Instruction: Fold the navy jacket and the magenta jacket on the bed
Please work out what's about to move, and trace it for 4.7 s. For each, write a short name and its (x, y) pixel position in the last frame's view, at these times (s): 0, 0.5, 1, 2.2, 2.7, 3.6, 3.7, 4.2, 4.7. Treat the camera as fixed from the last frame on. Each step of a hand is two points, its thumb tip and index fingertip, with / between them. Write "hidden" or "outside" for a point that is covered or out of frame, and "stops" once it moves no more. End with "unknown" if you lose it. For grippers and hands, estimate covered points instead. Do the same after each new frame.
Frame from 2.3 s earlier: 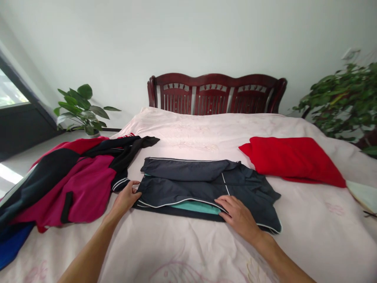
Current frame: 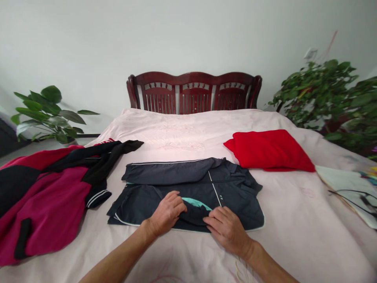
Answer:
left hand: (179, 209)/(187, 212) (177, 221)/(186, 223) (187, 213)/(193, 197) (202, 188)/(199, 183) (191, 180)/(187, 182) (188, 177)/(191, 178) (189, 187)/(194, 188) (195, 175)/(197, 170) (198, 171)/(198, 175)
right hand: (209, 223)/(203, 221) (210, 208)/(196, 206) (210, 198)/(203, 201) (220, 197)/(222, 203) (209, 196)/(206, 185) (195, 175)/(193, 173) (196, 167)/(193, 169) (196, 165)/(195, 170) (197, 166)/(192, 166)

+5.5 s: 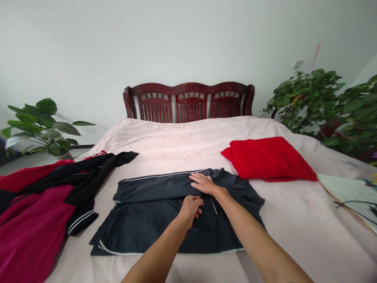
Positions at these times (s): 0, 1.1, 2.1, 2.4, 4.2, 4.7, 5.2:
navy jacket with white piping: (183, 211) (187, 213) (187, 213) (186, 214) (198, 214) (210, 211) (210, 211)
left hand: (204, 201)/(203, 203) (149, 193)/(149, 182) (121, 192)/(127, 190) (115, 196)/(114, 198) (161, 178)/(160, 173) (189, 196)/(192, 188) (197, 219)/(200, 202)
right hand: (192, 183)/(189, 178) (179, 188)/(181, 177) (209, 205)/(207, 193) (193, 205)/(188, 189) (173, 207)/(171, 191) (193, 190)/(188, 188) (203, 190)/(201, 184)

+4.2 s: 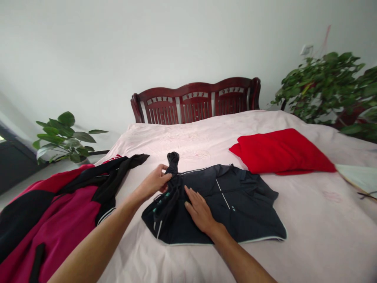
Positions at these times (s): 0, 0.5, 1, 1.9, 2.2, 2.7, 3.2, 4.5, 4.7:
navy jacket with white piping: (211, 206) (222, 205) (222, 205) (221, 206) (212, 207) (180, 206) (202, 197) (211, 202) (211, 202)
left hand: (173, 176)/(172, 171) (201, 191)/(203, 184) (210, 213)/(212, 197) (188, 192)/(186, 190) (178, 195)/(178, 192) (150, 190)/(154, 188) (208, 191)/(204, 175) (251, 254)/(242, 217) (237, 247)/(238, 225)
right hand: (186, 202)/(184, 188) (204, 186)/(199, 184) (214, 186)/(211, 180) (203, 194)/(204, 179) (193, 195)/(195, 181) (165, 206)/(167, 192) unknown

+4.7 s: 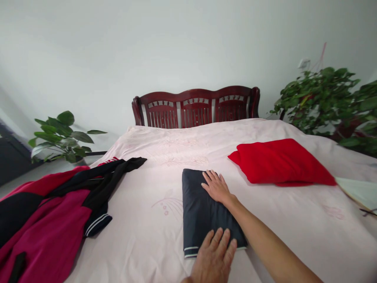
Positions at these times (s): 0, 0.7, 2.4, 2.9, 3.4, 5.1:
navy jacket with white piping: (209, 212) hidden (282, 131) (283, 155) (269, 161) (269, 161)
left hand: (234, 265)/(236, 240) (232, 259)/(234, 249) unknown

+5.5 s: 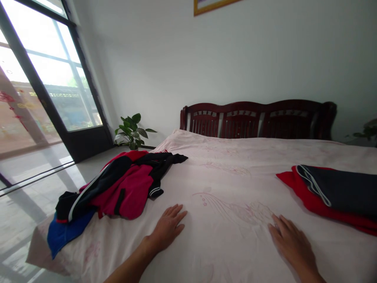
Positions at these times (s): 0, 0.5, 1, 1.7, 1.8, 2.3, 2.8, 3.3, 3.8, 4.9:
magenta jacket with black sleeves: (125, 191) (125, 191) (125, 186) (150, 199) (150, 200) (166, 191) (207, 217) (210, 214) (208, 216) (224, 213)
left hand: (182, 225)/(188, 213) (144, 181)/(145, 176) (148, 167)/(148, 170) (142, 181)/(146, 172) (138, 180)/(142, 170) (124, 179)/(130, 171) (140, 181)/(143, 175) (188, 195)/(187, 191) (187, 201)/(187, 198) (186, 191)/(189, 191)

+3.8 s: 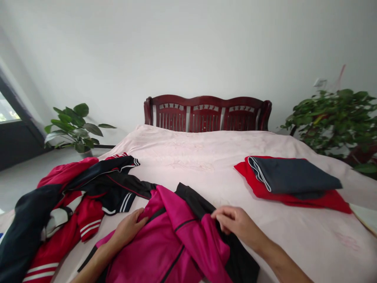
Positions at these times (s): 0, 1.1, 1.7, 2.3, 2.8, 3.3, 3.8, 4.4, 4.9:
magenta jacket with black sleeves: (168, 240) (186, 227) (184, 226) (201, 194) (197, 195) (197, 192) (196, 193) (194, 207) (193, 209)
left hand: (148, 217)/(148, 212) (146, 204)/(151, 203) (145, 200)/(145, 194) (154, 159)/(149, 147) (151, 202)/(149, 204) (152, 191)/(153, 184) (155, 193)/(155, 189) (146, 238)/(153, 227) (144, 227)/(149, 215)
right hand: (216, 221)/(210, 222) (279, 224)/(274, 221) (226, 206)/(227, 207) (249, 159)/(250, 153) (252, 221)/(250, 216) (259, 201)/(254, 203) (261, 205)/(258, 207) (230, 241)/(224, 236) (179, 260)/(171, 255)

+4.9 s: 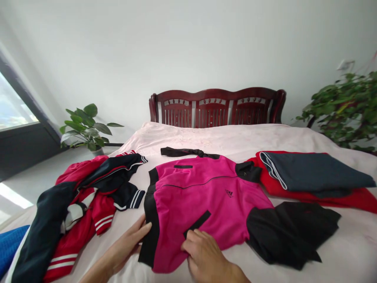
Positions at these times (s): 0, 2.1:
right hand: (188, 256)/(180, 251) (160, 245)/(156, 224)

